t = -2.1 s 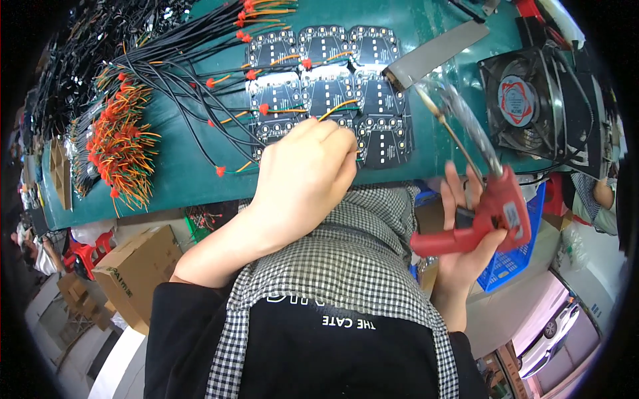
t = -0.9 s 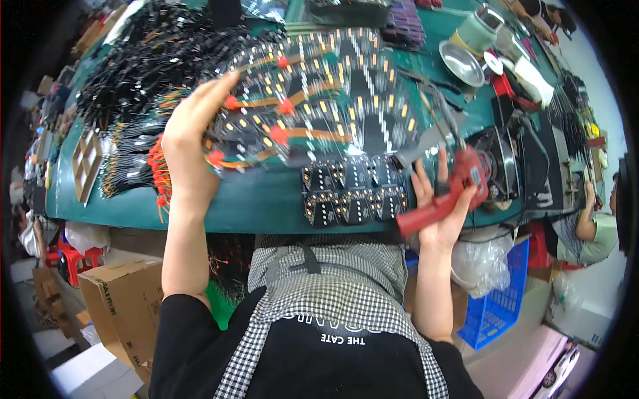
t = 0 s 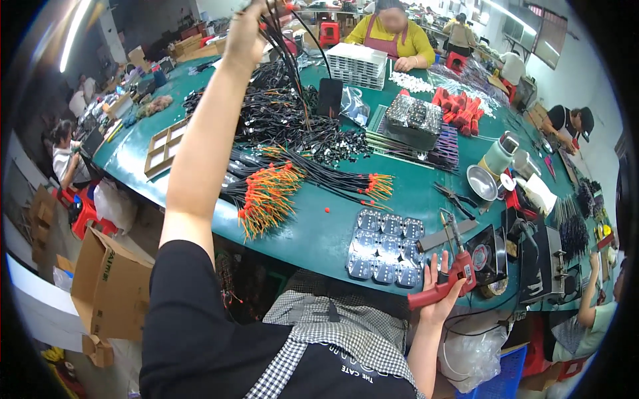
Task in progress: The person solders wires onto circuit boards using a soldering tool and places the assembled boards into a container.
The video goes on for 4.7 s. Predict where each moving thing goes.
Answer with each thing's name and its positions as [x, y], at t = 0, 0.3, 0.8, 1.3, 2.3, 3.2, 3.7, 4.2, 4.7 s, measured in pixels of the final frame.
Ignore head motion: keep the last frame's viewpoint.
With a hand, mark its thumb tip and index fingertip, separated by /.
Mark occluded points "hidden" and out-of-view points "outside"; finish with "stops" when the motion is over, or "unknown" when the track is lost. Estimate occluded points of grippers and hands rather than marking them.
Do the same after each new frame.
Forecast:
red soldering gun: [458, 271] [470, 264] [473, 262] [479, 261] [461, 278] [416, 278] [409, 274] [409, 287] [420, 278]
circuit board panel with attached cables: [272, 12] [178, 157] [150, 278] [233, 279] hidden hidden hidden hidden hidden
black cable with red grommet: hidden hidden hidden hidden [339, 188] [306, 196] stops
right hand: [466, 280]/[458, 256] [475, 276]/[469, 251] [481, 270]/[465, 250] [484, 269]/[477, 250] [469, 287]/[456, 266] [403, 290]/[404, 280] [398, 280]/[392, 286] [385, 305]/[403, 285] [408, 290]/[406, 285]

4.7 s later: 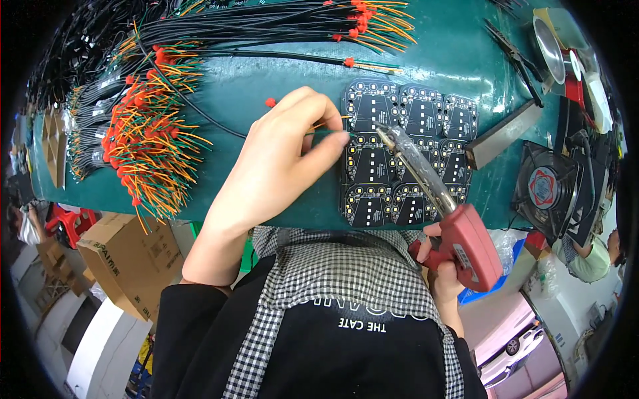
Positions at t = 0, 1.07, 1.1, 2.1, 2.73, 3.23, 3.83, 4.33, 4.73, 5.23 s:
red soldering gun: [462, 227] [442, 219] [442, 219] [482, 225] [466, 232] [459, 234] [475, 231] [475, 226] [467, 226] [483, 233]
black cable with red grommet: [210, 119] [209, 121] [208, 121] [229, 151] stops
black cable with red grommet: [275, 54] [275, 54] [275, 54] [268, 72] [270, 118] [272, 119] [269, 119] [272, 123] stops
left hand: [334, 135]/[329, 125] [332, 127]/[326, 121] [331, 126]/[325, 121] [390, 91]/[383, 84] [379, 146]/[375, 140] [378, 146]/[373, 140] [382, 132]/[379, 117] [378, 140]/[384, 132] [377, 137]/[378, 137] [379, 137]/[373, 138]
right hand: [444, 267]/[438, 218] [408, 254]/[431, 204] [408, 256]/[431, 204] [469, 260]/[455, 213] [450, 272]/[444, 223] [431, 267]/[446, 220] [462, 265]/[446, 219] [461, 262]/[447, 217] [453, 262]/[444, 220] [465, 265]/[454, 221]

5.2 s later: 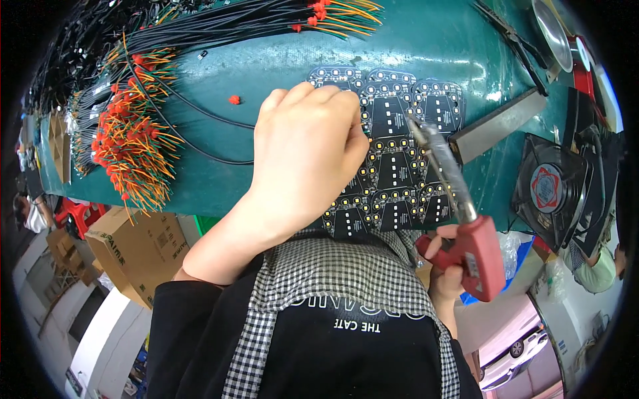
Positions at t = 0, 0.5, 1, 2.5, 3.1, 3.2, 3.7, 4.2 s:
red soldering gun: [475, 237] [494, 230] [488, 233] [473, 231] [488, 235] [489, 237] [485, 251] [457, 259]
black cable with red grommet: [230, 122] [247, 125] stops
black cable with red grommet: hidden [228, 40] [271, 103] [272, 94] [269, 95] [284, 107] stops
black cable with red grommet: hidden hidden [246, 33] [246, 33] [246, 33] [246, 33] [214, 46] [211, 147]
left hand: [351, 128]/[343, 129] [360, 29]/[369, 18] [383, 142]/[409, 123] [391, 146]/[405, 129] [383, 115]/[399, 98] [350, 55]/[361, 39] [334, 29]/[340, 19] [304, 162]/[305, 152]
right hand: [449, 272]/[446, 221] [478, 268]/[468, 217] [475, 269]/[463, 220] [451, 268]/[458, 215] [469, 274]/[458, 221] [470, 276]/[459, 223] [465, 286]/[467, 228] [434, 302]/[431, 243]

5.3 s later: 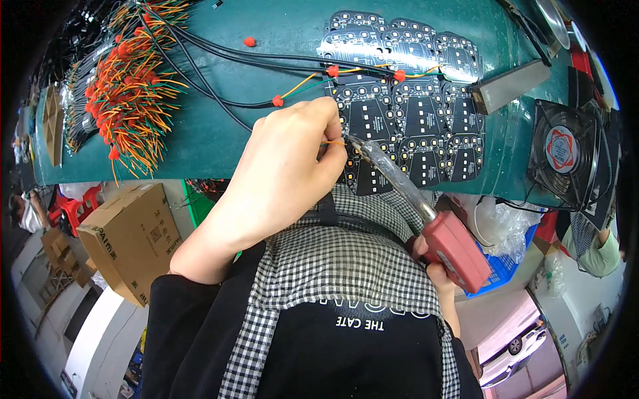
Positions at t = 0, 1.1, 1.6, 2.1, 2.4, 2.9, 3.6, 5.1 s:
red soldering gun: [446, 231] [452, 229] [468, 231] [454, 226] [450, 222] [468, 228] [505, 219] [469, 234]
black cable with red grommet: [228, 111] [218, 114] [216, 105] [220, 114] [221, 114] [218, 111] [226, 123] [226, 123]
black cable with red grommet: hidden hidden hidden hidden hidden hidden outside [243, 71]
left hand: [330, 141]/[324, 135] [326, 138]/[319, 132] [320, 148]/[321, 130] [325, 139]/[322, 135] [319, 143]/[316, 138] [319, 142]/[315, 139] outside [360, 155]/[385, 136]
right hand: [412, 271]/[429, 224] [417, 272]/[432, 218] [452, 275]/[444, 215] [433, 273]/[435, 205] [426, 268]/[433, 209] [447, 275]/[432, 219] [494, 261]/[474, 206] [450, 268]/[452, 221]

